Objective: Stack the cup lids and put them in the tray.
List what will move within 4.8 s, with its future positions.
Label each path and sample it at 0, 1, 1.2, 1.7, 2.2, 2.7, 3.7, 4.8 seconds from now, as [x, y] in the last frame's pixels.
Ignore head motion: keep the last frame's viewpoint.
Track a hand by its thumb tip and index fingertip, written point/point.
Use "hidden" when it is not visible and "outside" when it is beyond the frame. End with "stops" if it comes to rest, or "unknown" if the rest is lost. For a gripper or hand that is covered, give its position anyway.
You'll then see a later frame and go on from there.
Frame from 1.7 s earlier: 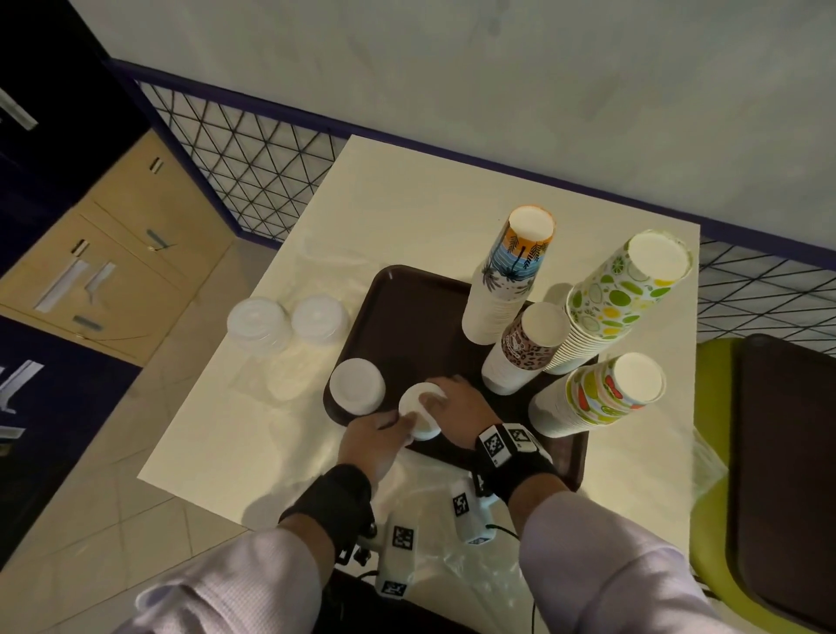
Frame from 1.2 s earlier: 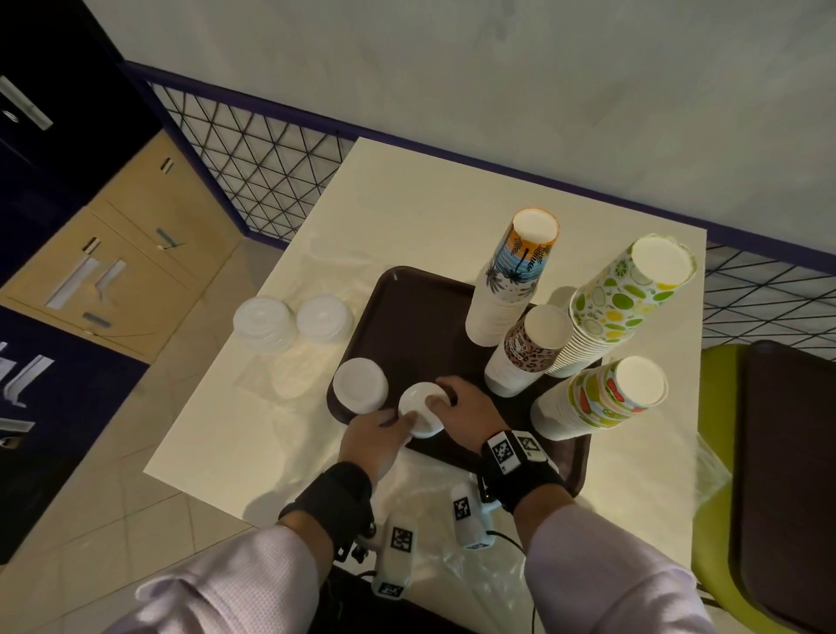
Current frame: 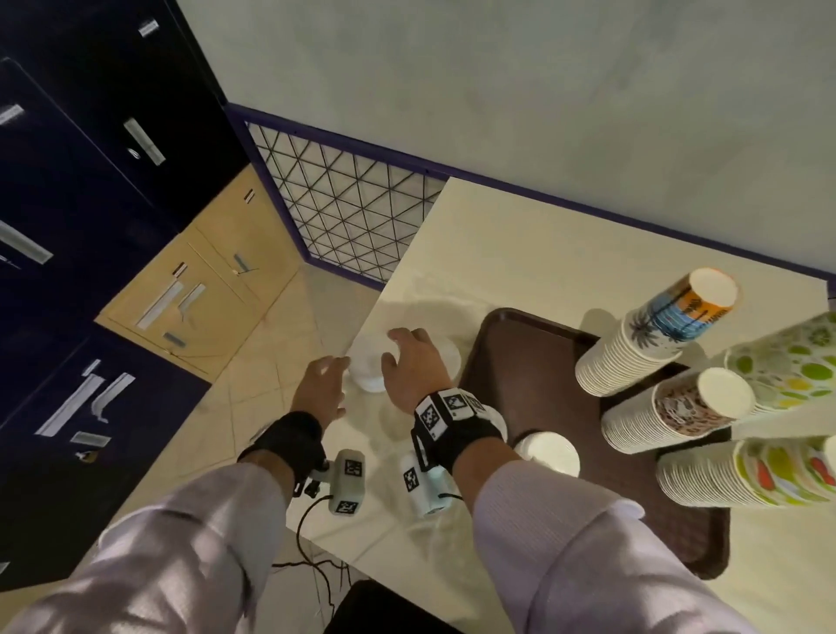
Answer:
large white lid stack: [374, 362] [364, 366] [362, 366] [372, 370] [365, 372] [366, 373] [408, 400] [579, 520]
wide white lid stack: [445, 356] [445, 356] [445, 356] [435, 358] [424, 361] [419, 368] [558, 436] [618, 493]
left hand: [345, 358]/[338, 360] [367, 368]/[361, 386] [371, 361]/[361, 369] [379, 364]/[369, 365] [373, 372]/[360, 349] [374, 376]/[363, 347] [411, 395]/[417, 364] [595, 511]/[573, 468]
right hand: [389, 353]/[391, 330] [374, 379]/[382, 341] [372, 378]/[379, 339] [411, 354]/[412, 327] [419, 356]/[442, 340] [402, 370]/[433, 347] [553, 410]/[565, 391] [614, 490]/[633, 465]

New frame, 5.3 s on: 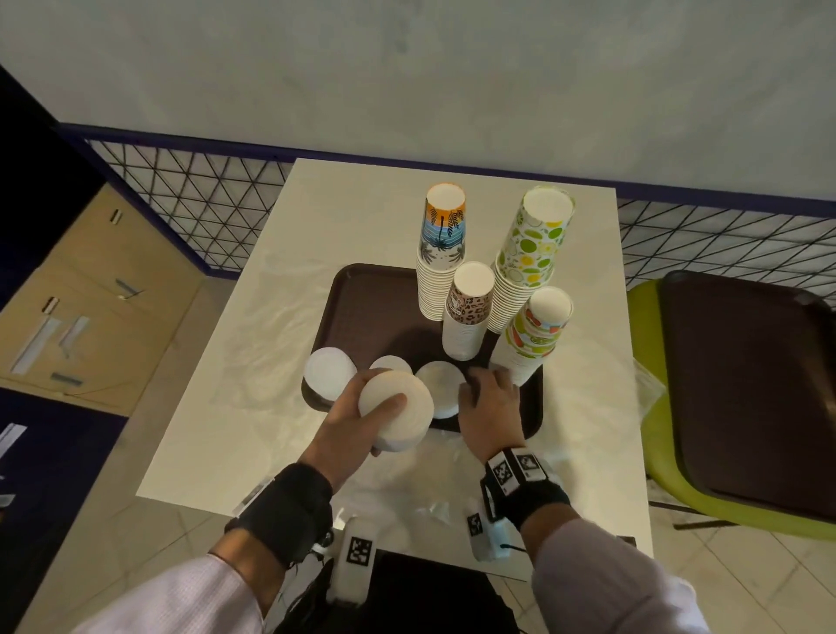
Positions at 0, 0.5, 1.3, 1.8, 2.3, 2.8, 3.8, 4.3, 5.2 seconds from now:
large white lid stack: [396, 409] [487, 407] [532, 424] [512, 403] [504, 395] stops
leopard print cup stack: [468, 310] [468, 310] [468, 310] [468, 310] [468, 310] [467, 310] [465, 311] [451, 307] [388, 298]
colorful striped cup stack: [532, 335] [532, 335] [532, 335] [531, 328] [523, 318] [526, 318] [518, 316] [507, 316] [433, 302]
left hand: [398, 397]/[392, 373] [484, 387]/[472, 369] [542, 343]/[538, 270] [551, 328]/[558, 279] [539, 323]/[545, 279] [540, 310]/[533, 264] [475, 305]/[480, 262] [456, 305]/[465, 263] [384, 297]/[393, 252]
right hand: [464, 384]/[471, 369] [496, 390]/[484, 387] [539, 409]/[535, 406] [512, 389]/[521, 382] [507, 388]/[519, 375] [524, 381]/[534, 368] [512, 315]/[537, 263] [501, 317]/[529, 264] [430, 307]/[446, 247]

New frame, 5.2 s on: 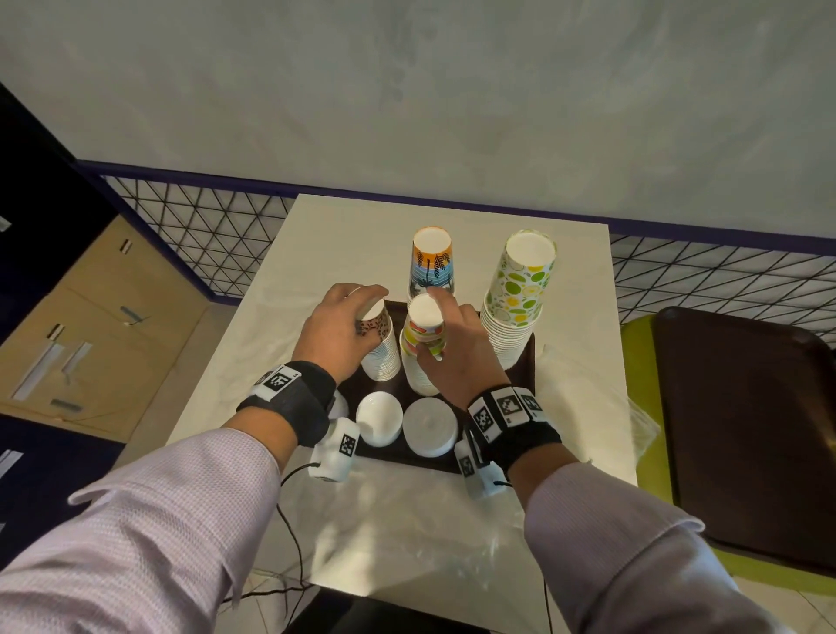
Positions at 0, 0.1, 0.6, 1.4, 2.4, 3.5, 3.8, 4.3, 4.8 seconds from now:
leopard print cup stack: [378, 337] [367, 336] [339, 323] [329, 305] stops
colorful striped cup stack: [422, 341] [415, 340] [403, 336] [381, 320] [390, 321] [395, 311] [388, 310] stops
palm tree print cup stack: [432, 265] [432, 265] [432, 265] [432, 265] [436, 315] [433, 313] [439, 308] stops
green citrus print cup stack: [517, 298] [517, 298] [517, 298] [517, 298] [517, 298] [517, 298] [517, 298] [507, 307] [508, 316]
left hand: [373, 336]/[384, 292] [362, 332]/[371, 289] [351, 327]/[313, 270] [340, 308]/[303, 243] [388, 321]/[378, 271] [399, 311]/[378, 240] [450, 306]/[448, 220] [457, 296]/[457, 245] [458, 295]/[455, 242]
right hand: [418, 347]/[434, 288] [411, 346]/[424, 287] [386, 342]/[414, 286] [374, 333]/[397, 291] [429, 290]/[426, 266] [428, 274]/[428, 213] [528, 245]/[570, 182] [496, 284]/[520, 235] [499, 290]/[526, 243]

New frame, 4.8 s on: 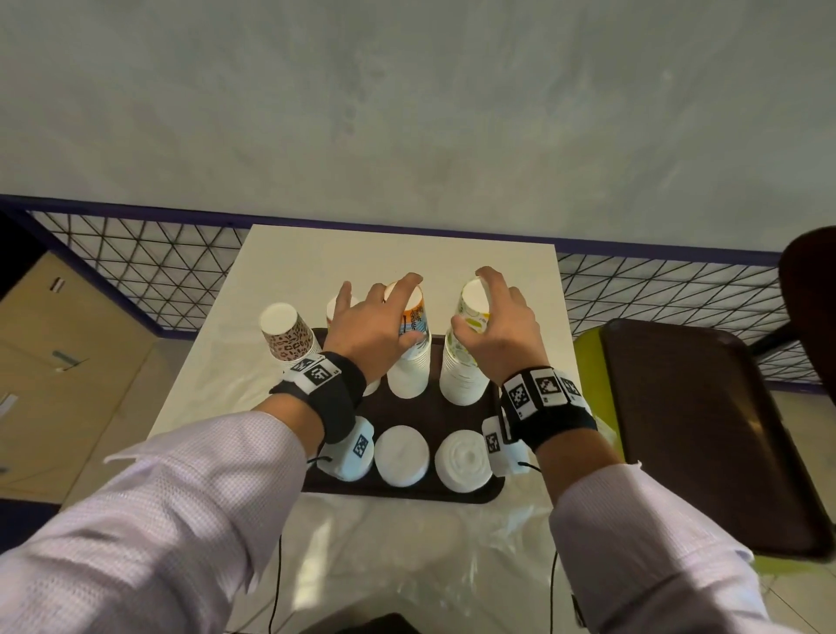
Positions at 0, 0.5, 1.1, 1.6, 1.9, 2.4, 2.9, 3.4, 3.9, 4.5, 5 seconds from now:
large white lid stack: [464, 460] [464, 460] [464, 460] [464, 460] [462, 460] [465, 450] [463, 432] [466, 432] [478, 430] stops
wide white lid stack: [401, 455] [401, 455] [401, 455] [401, 455] [401, 455] [401, 455] [401, 455] [401, 455] [397, 454] [402, 429] [402, 426]
left hand: [421, 325]/[414, 274] [423, 326]/[412, 278] [405, 343]/[378, 288] [441, 478]/[433, 473] [452, 463]/[448, 496] [457, 461]/[462, 481] [468, 444]/[473, 459] [447, 467]/[446, 482] [389, 465]/[391, 484] [406, 447]/[406, 452] [412, 457]/[414, 462]
right hand: [459, 318]/[481, 273] [452, 317]/[481, 272] [481, 321]/[527, 256] [488, 451]/[497, 420] [473, 450]/[477, 421] [475, 440]/[479, 416] [476, 421]/[479, 405] [485, 434]/[484, 408] [405, 443]/[414, 423] [415, 424]/[418, 403] [412, 417]/[414, 397]

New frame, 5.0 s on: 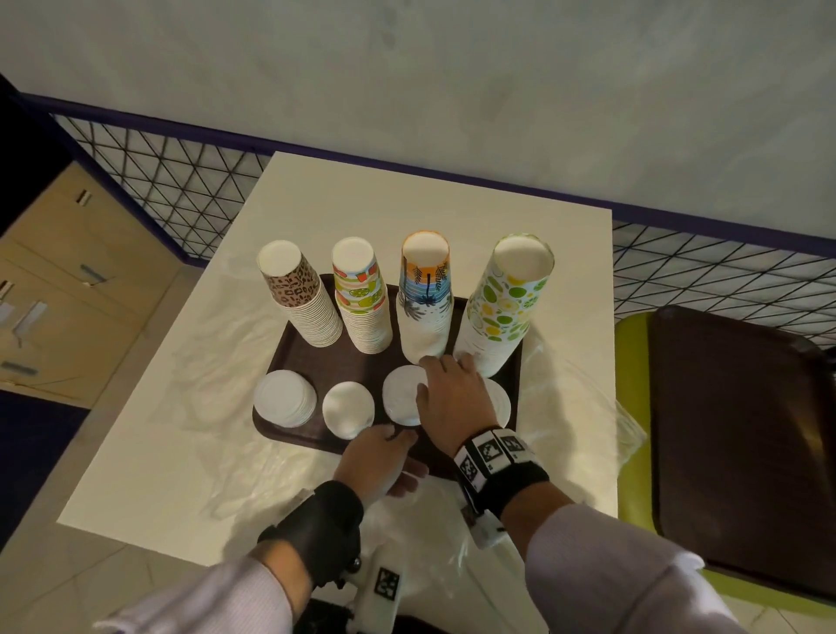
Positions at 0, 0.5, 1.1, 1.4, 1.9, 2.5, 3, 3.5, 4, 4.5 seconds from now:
small white lid stack: [347, 409] [345, 410] [345, 409] [344, 397] [343, 386] [343, 385] [327, 404] [324, 405] [316, 410] [303, 415]
medium white lid stack: [285, 399] [287, 397] [295, 399] [299, 391] [300, 383] [298, 384] [295, 372] [285, 373] [281, 372] [283, 364]
left hand: [413, 429]/[415, 433] [302, 409]/[283, 413] [280, 434]/[279, 399] [288, 426]/[284, 392] [298, 413]/[290, 374] [298, 409]/[290, 370] [288, 398]/[290, 364] [276, 405]/[263, 389] [315, 406]/[301, 439] [265, 371]/[258, 373]
right hand: [419, 385]/[424, 364] [350, 442]/[353, 403] [330, 436]/[331, 402] [329, 424]/[331, 388] [326, 417]/[332, 375] [331, 404]/[340, 369] [319, 433]/[325, 402] [324, 425]/[344, 375] [327, 416]/[329, 382] [293, 364]/[284, 346]

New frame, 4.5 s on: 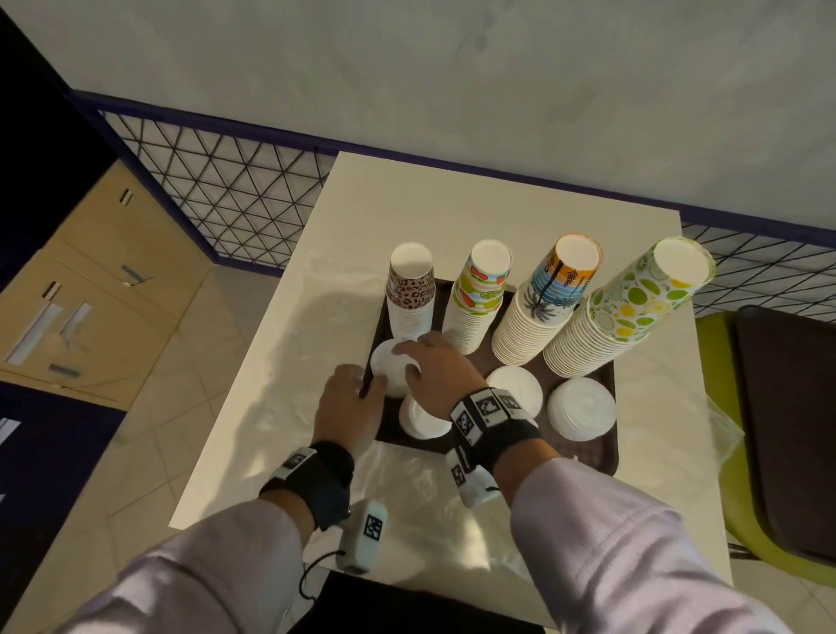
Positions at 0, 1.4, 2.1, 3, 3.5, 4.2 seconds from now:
small white lid stack: [423, 417] [405, 393] [408, 385] [412, 372] stops
medium white lid stack: [395, 366] [447, 373] [444, 372] [450, 376] stops
left hand: [383, 373]/[369, 375] [412, 397]/[387, 383] [416, 417]/[405, 361] [423, 406]/[402, 344] [415, 401]/[403, 342] [419, 403]/[394, 342]
right hand: [412, 366]/[396, 348] [451, 384]/[451, 366] [440, 396]/[429, 349] [447, 400]/[438, 348] [448, 400]/[447, 348] [440, 403]/[457, 348]

